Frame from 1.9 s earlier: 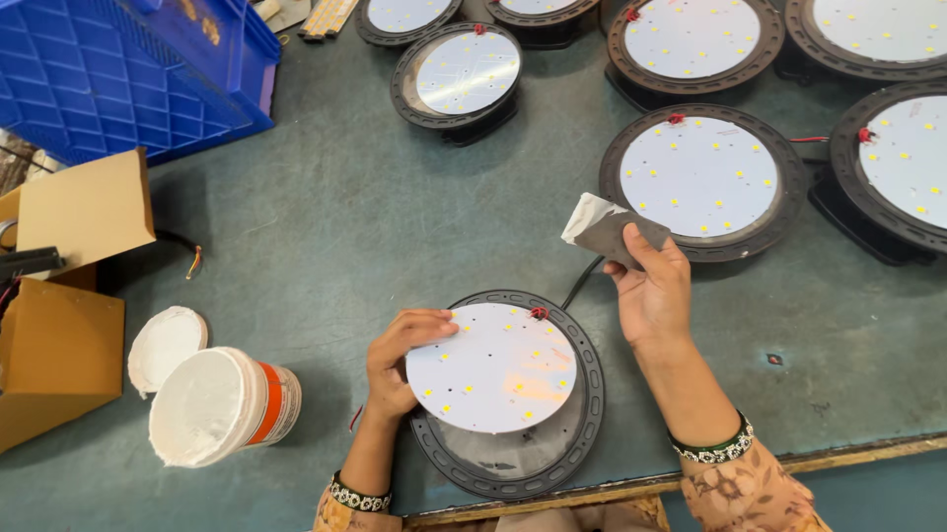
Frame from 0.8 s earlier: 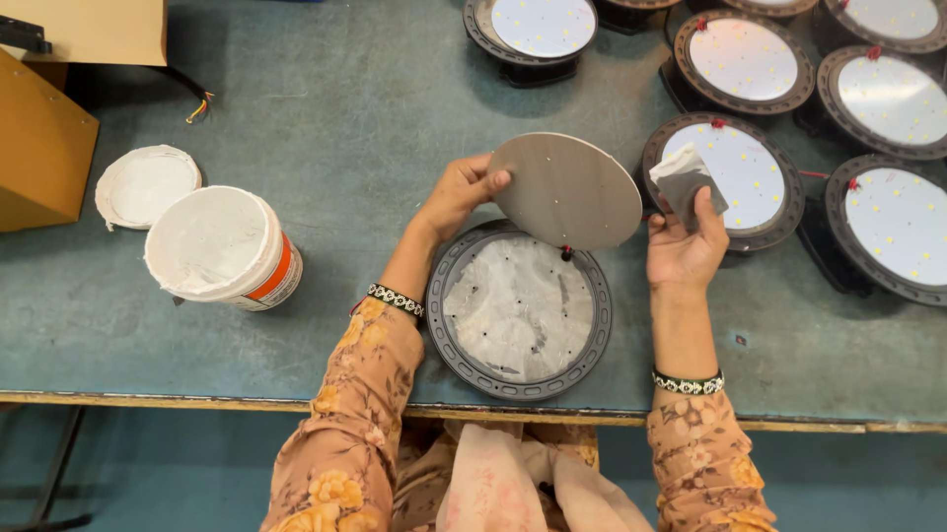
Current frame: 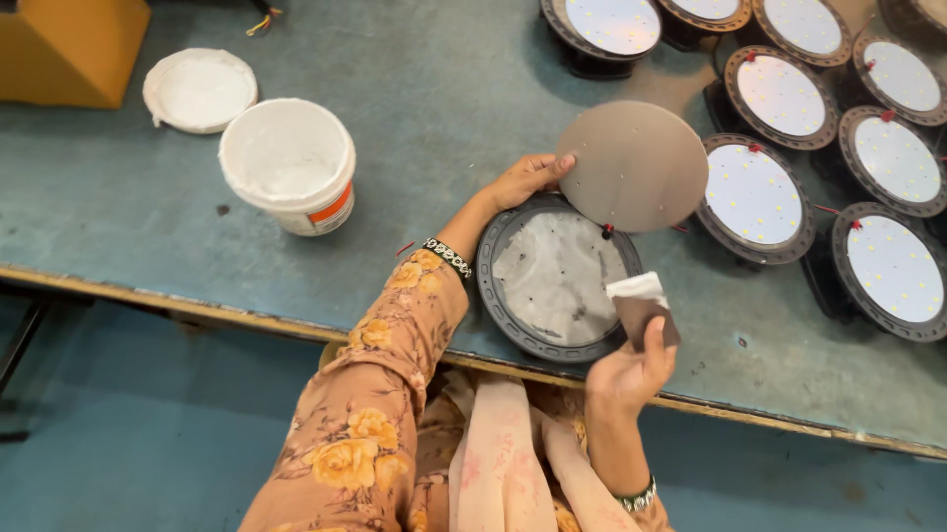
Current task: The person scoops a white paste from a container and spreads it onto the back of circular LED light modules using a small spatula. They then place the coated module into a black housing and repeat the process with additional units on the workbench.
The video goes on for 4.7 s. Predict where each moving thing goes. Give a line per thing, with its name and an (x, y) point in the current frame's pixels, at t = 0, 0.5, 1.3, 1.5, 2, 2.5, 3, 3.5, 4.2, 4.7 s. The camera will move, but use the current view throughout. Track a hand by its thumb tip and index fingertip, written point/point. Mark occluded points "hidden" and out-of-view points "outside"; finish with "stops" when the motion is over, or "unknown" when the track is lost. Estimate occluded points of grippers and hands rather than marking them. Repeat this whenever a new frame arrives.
round LED plate with metal back: (632, 166) (536, 160) (516, 150) (525, 145) (508, 143) (506, 168) stops
small flat metal spatula: (642, 309) (655, 241) (662, 257) (661, 260) (660, 260) (664, 256) (656, 255) (663, 258) (659, 260) (655, 265)
left hand: (566, 158)/(583, 175) (479, 189)/(489, 168) (481, 166)/(479, 158) (485, 162)/(479, 154) (482, 169)/(469, 159) (425, 381)/(425, 372) (437, 323)/(432, 307) (483, 355)/(477, 336) outside/(565, 526) outside
right hand: (661, 323)/(665, 310) (673, 255)/(663, 245) (676, 266)/(665, 255) (674, 269)/(664, 256) (676, 269)/(664, 258) (677, 265)/(666, 252) (669, 265)/(662, 252) (674, 269)/(667, 259) (674, 271)/(664, 261) (670, 277)/(661, 268)

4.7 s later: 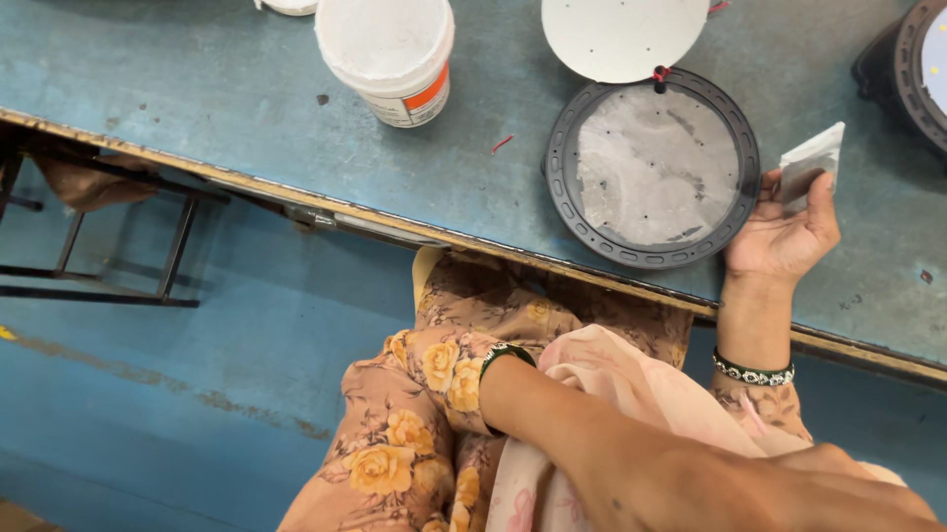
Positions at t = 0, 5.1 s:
small flat metal spatula: (808, 164) (909, 185)
right hand: (828, 179)/(815, 168) (935, 204)/(919, 198)

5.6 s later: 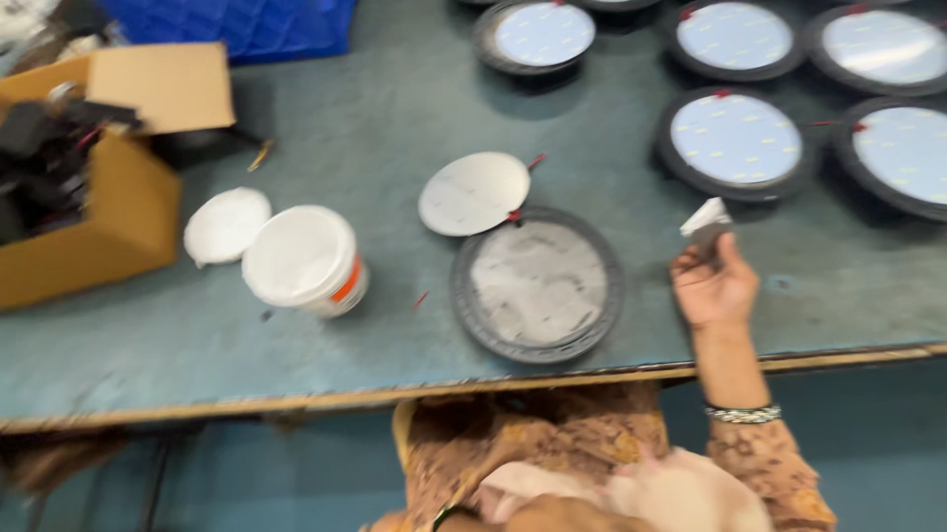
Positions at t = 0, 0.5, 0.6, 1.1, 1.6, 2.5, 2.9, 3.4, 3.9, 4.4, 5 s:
small flat metal spatula: (707, 231) (707, 222) (702, 226) (703, 224) (730, 220) (726, 217) (724, 219) (710, 219) stops
right hand: (729, 236)/(721, 234) (725, 227)/(717, 225) (724, 231)/(717, 229) (725, 230)/(716, 227) (745, 229)/(735, 228) (742, 225)/(733, 222) (741, 227)/(732, 223) (727, 225)/(718, 221) stops

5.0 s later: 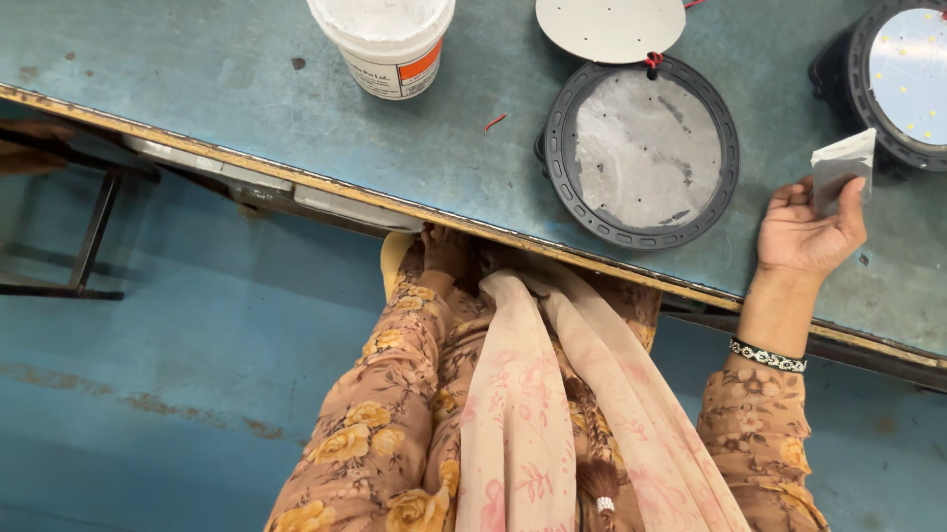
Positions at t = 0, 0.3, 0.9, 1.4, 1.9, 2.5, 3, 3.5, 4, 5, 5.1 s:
small flat metal spatula: (840, 170) (840, 169) (839, 170) (833, 178) (812, 202) (800, 203) (809, 186) (827, 174) (654, 127) (617, 206) (620, 208)
left hand: (467, 246)/(463, 218) (475, 255)/(469, 220) (469, 270)/(456, 250) (515, 320)/(504, 315) outside/(639, 506) outside/(646, 502) (594, 460)/(635, 400) (563, 78)/(557, 66) (595, 67)/(596, 76) (601, 76)/(598, 82) (601, 75)/(597, 78)
right hand: (863, 181)/(849, 174) (862, 182)/(848, 174) (863, 183)/(848, 174) (856, 197)/(845, 193) (843, 199)/(835, 191) (831, 204)/(819, 198) (832, 203)/(820, 194) (847, 190)/(848, 180) (691, 161)/(666, 127) (642, 239)/(613, 209) (672, 242)/(631, 213)

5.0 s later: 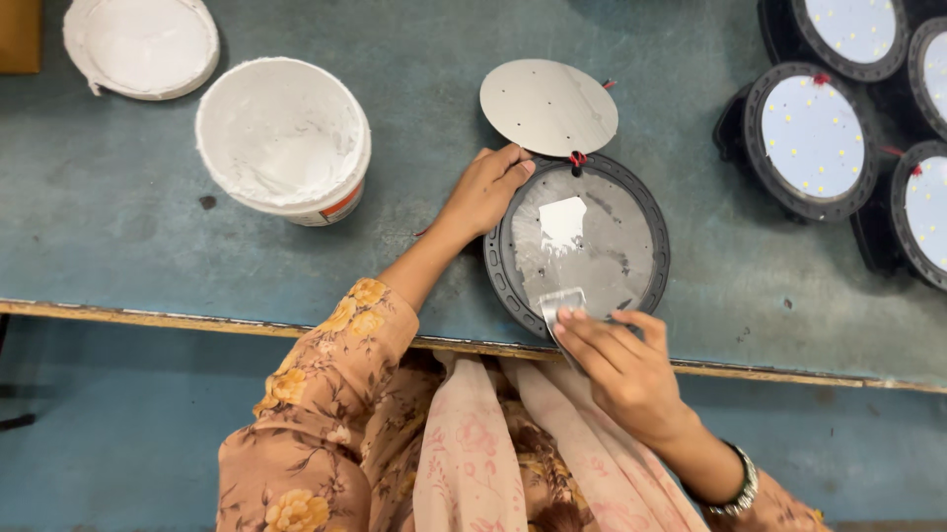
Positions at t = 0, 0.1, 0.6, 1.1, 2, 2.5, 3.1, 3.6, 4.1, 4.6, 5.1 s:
small flat metal spatula: (565, 313) (569, 320) (449, 155) (270, 165) (295, 165) (354, 107) (398, 52) (628, 220) (604, 212) (635, 219) (597, 219)
left hand: (529, 167)/(527, 168) (529, 165)/(525, 163) (545, 170)/(544, 160) (539, 165)/(537, 128) (546, 166)/(546, 140) (543, 168)/(540, 151) (544, 175)/(536, 170) (544, 175)/(538, 170) (541, 176)/(535, 174) stops
right hand: (594, 343)/(562, 320) (622, 348)/(581, 329) (489, 163)/(442, 140) (309, 155)/(268, 166) (348, 143)/(289, 152) (370, 107)/(349, 98) (419, 53)/(402, 33) (684, 249)/(648, 221) (627, 250)/(608, 224) (676, 252)/(641, 228) (644, 237)/(606, 225)

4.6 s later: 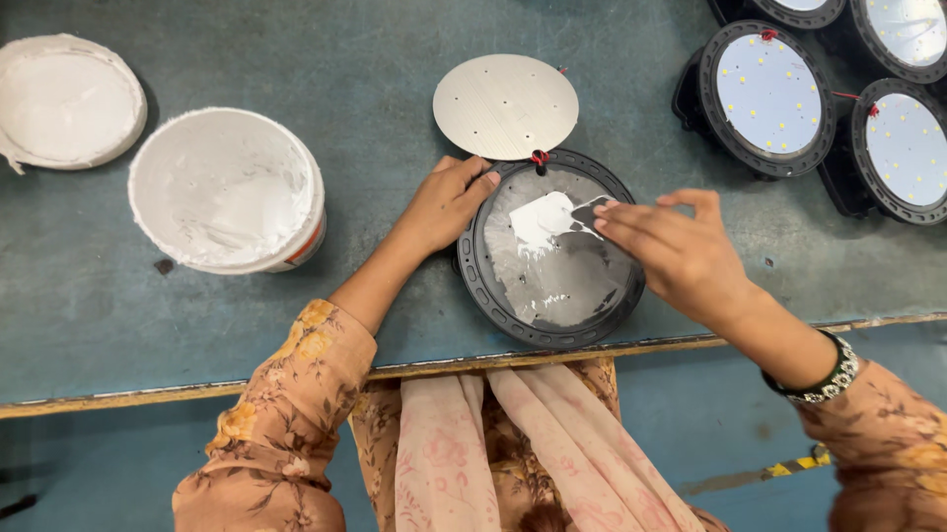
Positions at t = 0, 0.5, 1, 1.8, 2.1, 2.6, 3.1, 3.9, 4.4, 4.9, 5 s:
small flat metal spatula: (592, 216) (555, 219) (588, 226) (567, 223) (577, 246) (556, 234) (546, 252) (537, 299) (606, 285) (529, 253) (537, 267)
right hand: (637, 242)/(599, 224) (604, 231)/(564, 226) (639, 239)/(605, 228) (592, 229)/(570, 221) (626, 274)/(584, 259) (582, 241)/(562, 236) (571, 257)/(548, 251) (586, 305)/(548, 306) (660, 283)/(624, 295) (581, 260)/(537, 255) (587, 276)/(545, 270)

